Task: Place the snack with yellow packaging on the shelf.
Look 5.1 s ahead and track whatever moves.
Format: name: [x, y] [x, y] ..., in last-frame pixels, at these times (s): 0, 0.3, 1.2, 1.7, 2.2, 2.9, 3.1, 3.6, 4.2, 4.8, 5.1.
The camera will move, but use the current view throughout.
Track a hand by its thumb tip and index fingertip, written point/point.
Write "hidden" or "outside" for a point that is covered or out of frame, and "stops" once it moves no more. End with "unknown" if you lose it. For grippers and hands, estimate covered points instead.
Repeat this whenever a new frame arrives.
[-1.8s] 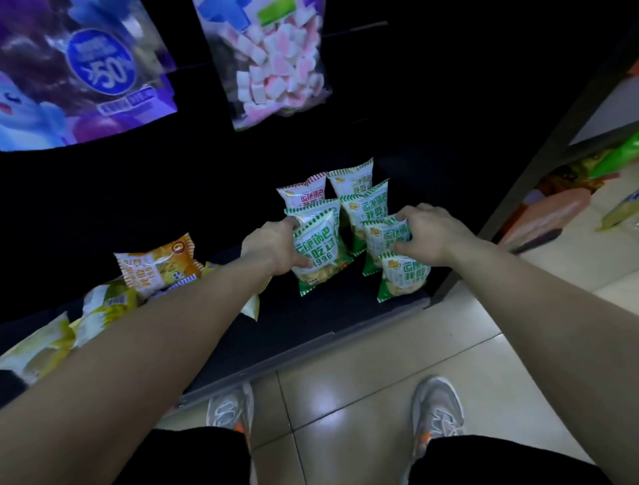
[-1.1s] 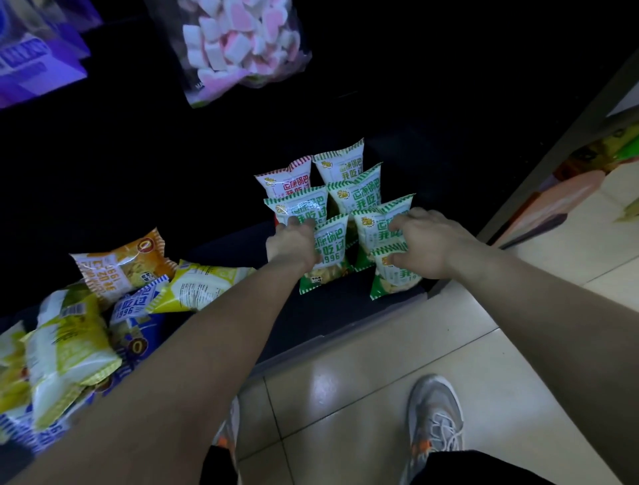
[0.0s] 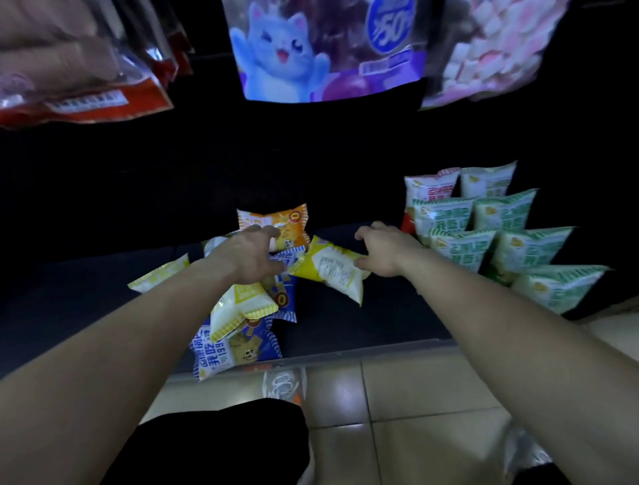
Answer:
yellow and white snack bag: [332, 268] [328, 267] [350, 276] [333, 273] [375, 274] [458, 263] [482, 283] [498, 299] [485, 300] [487, 300] [492, 301]
left hand: [285, 267]/[276, 228] [276, 266]/[264, 233] [275, 272]/[265, 235] [290, 269]/[283, 238] [341, 274]/[329, 209] [441, 281]/[439, 245] [471, 278]/[466, 234] [505, 306]/[480, 248] [482, 305]/[474, 267] [486, 300]/[471, 261] [490, 296]/[473, 251]
right hand: [354, 262]/[357, 234] [331, 282]/[337, 248] [362, 271]/[360, 252] [353, 280]/[351, 256] [386, 255]/[380, 229] [492, 298]/[492, 241] [507, 302]/[528, 270] [569, 284]/[587, 235] [606, 310]/[612, 287] [599, 315]/[599, 288] [583, 309]/[589, 291]

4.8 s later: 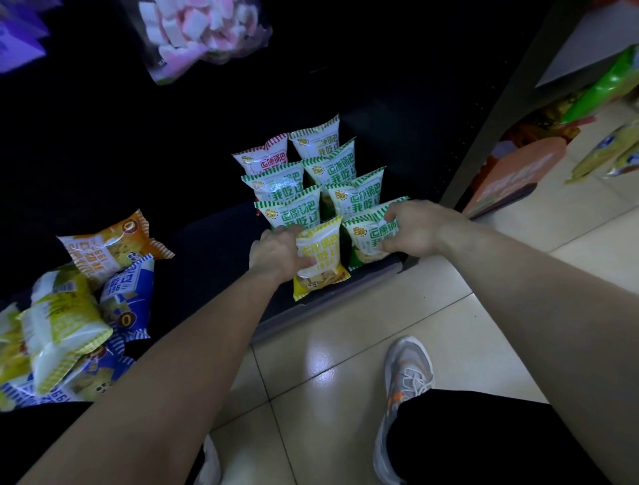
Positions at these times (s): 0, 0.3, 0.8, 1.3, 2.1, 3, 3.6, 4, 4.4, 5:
yellow and white snack bag: [63, 333] [63, 333] [63, 333] [63, 333] [35, 316] [183, 302] [172, 291] [146, 287] [185, 238] [218, 201]
left hand: [315, 258]/[301, 224] [312, 254]/[294, 215] [140, 282]/[123, 235] [11, 357]/outside outside [118, 323]/[111, 287] [100, 317]/[91, 281] [113, 303]/[108, 242] [170, 246]/[153, 206] [206, 208]/[191, 181]
right hand: [377, 245]/[385, 220] [363, 245]/[376, 225] [219, 259]/[231, 224] [89, 330]/[112, 303] [47, 289]/[55, 280] [194, 283]/[198, 273] [178, 272]/[185, 268] [137, 235]/[153, 240] [244, 201]/[254, 187] [266, 199]/[270, 182]

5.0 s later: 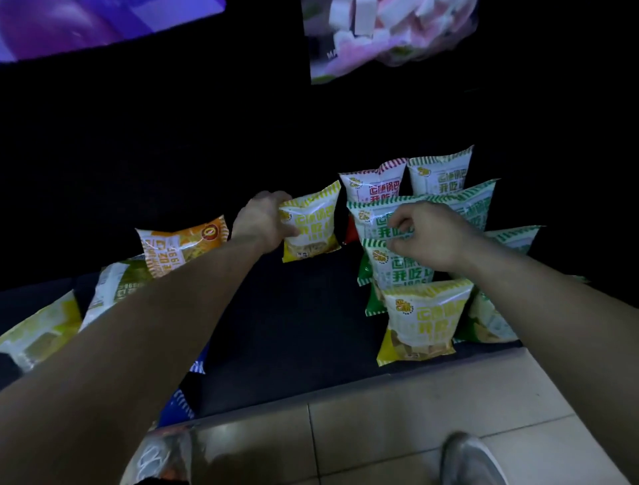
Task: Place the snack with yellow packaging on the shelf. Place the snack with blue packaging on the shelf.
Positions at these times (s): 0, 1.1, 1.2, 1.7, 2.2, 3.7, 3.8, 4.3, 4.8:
yellow and white snack bag: [310, 223] [304, 206] stops
blue and white snack bag: [200, 358] [200, 358] [200, 358] [182, 321] [205, 302] [320, 255] [321, 253] [324, 253] [313, 249]
left hand: [298, 230]/[287, 195] [74, 374]/[69, 316] [55, 389]/[49, 327] [76, 366]/[75, 320] [68, 361]/[67, 311] [314, 251]/[304, 219] [317, 248]/[307, 216] [317, 245]/[304, 210] [178, 293]/[157, 235]
right hand: [384, 240]/[388, 218] [191, 343]/[203, 307] [176, 364]/[193, 328] [160, 329]/[201, 318] [212, 330]/[223, 284] [387, 278]/[401, 229] [387, 279]/[398, 229] [382, 283]/[391, 235] [280, 294]/[296, 229]

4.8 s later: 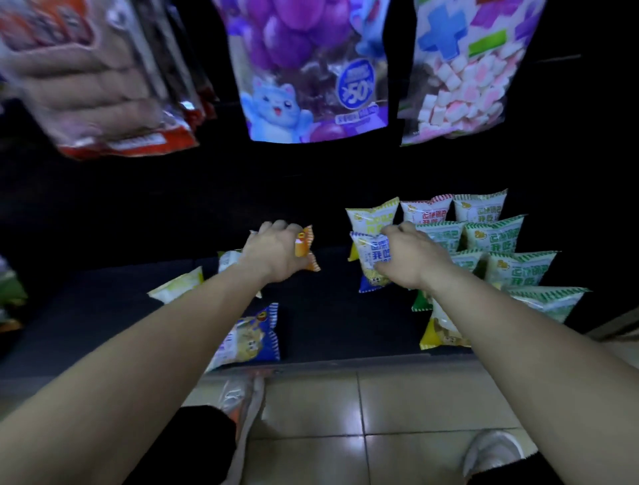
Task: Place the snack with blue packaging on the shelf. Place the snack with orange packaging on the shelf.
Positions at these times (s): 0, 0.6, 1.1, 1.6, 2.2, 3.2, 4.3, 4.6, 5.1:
blue and white snack bag: [246, 340] [246, 340] [238, 342] [261, 293] [369, 287] [393, 284] [388, 276] stops
orange and white snack bag: [301, 246] [301, 246] [301, 246] [301, 246] [301, 246] [301, 246] [278, 251] [283, 263] [298, 252]
left hand: [312, 258]/[299, 225] [189, 328]/[177, 296] [186, 321]/[177, 294] [229, 315]/[220, 274] [359, 294]/[350, 254] [389, 280]/[382, 244] [232, 277]/[223, 253] [228, 282]/[221, 257] [270, 270]/[251, 228]
right hand: [375, 264]/[384, 229] [246, 333]/[258, 304] [247, 352]/[254, 315] [280, 315]/[285, 280] [432, 282]/[444, 251] [428, 288]/[432, 257] [289, 259]/[292, 230] [288, 280]/[297, 248] [315, 285]/[319, 235]

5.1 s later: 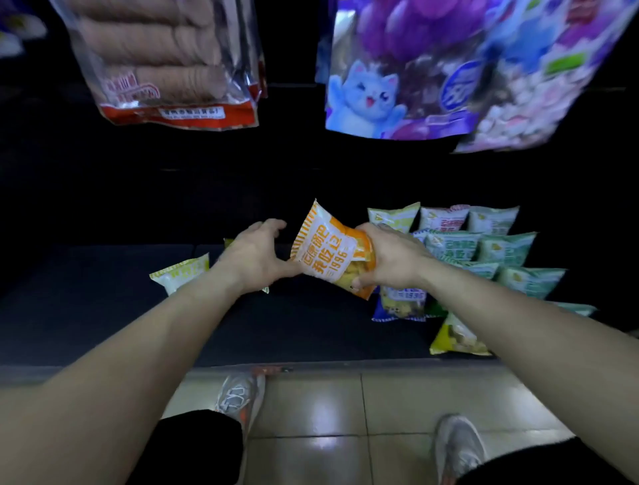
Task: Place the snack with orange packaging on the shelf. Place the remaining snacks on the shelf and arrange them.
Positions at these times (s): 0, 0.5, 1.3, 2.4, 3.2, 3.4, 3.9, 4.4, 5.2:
orange and white snack bag: [332, 250] [427, 285] [421, 321] [408, 317] stops
olive green and white snack bag: [246, 263] [246, 263] [246, 263] [246, 263] [233, 259] [230, 260] [254, 275] [300, 271] [342, 239]
left hand: [309, 268]/[285, 221] [414, 300]/[404, 256] [415, 325]/[410, 289] [200, 309]/[177, 274] [183, 293]/[169, 274] [180, 287]/[165, 267] [198, 281]/[184, 261] [293, 280]/[291, 234] [341, 242]/[330, 213]
right hand: [351, 286]/[354, 235] [451, 308]/[467, 249] [488, 309]/[492, 269] [280, 284]/[283, 249] [237, 280]/[235, 258] [236, 259]/[242, 256] [249, 282]/[261, 252] [308, 284]/[301, 235] [403, 259]/[408, 239]

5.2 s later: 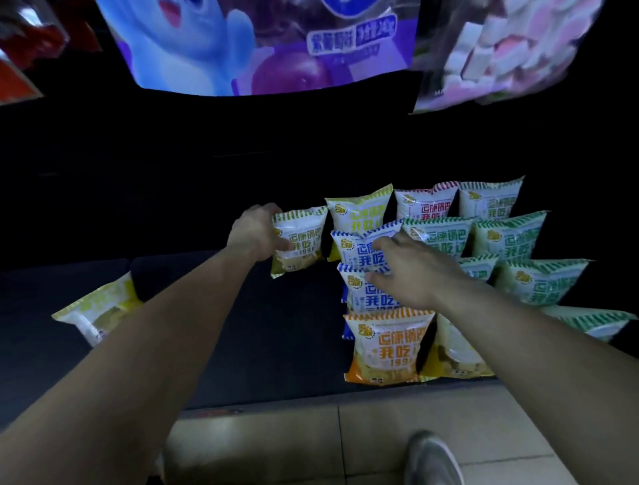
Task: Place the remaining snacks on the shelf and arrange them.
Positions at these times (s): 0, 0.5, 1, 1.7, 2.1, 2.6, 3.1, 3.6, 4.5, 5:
olive green and white snack bag: [299, 240] [307, 229] stops
yellow and white snack bag: [100, 309] [100, 309] [100, 309] [82, 334] [91, 334] [74, 347] [253, 301] [304, 278] [307, 272] [309, 274]
left hand: [293, 247]/[278, 209] [299, 235]/[281, 200] [191, 296]/[174, 249] outside [4, 395]/outside [24, 392]/[36, 323] [254, 319]/[242, 255] [305, 286]/[299, 239] [309, 276]/[303, 215] [318, 277]/[311, 227]
right hand: [365, 270]/[375, 239] [363, 272]/[372, 242] [255, 278]/[265, 237] [103, 369]/[104, 327] [84, 357]/[136, 319] [101, 396]/[127, 303] [324, 300]/[336, 243] [370, 269]/[383, 229] [330, 267]/[342, 210] [331, 269]/[354, 222]

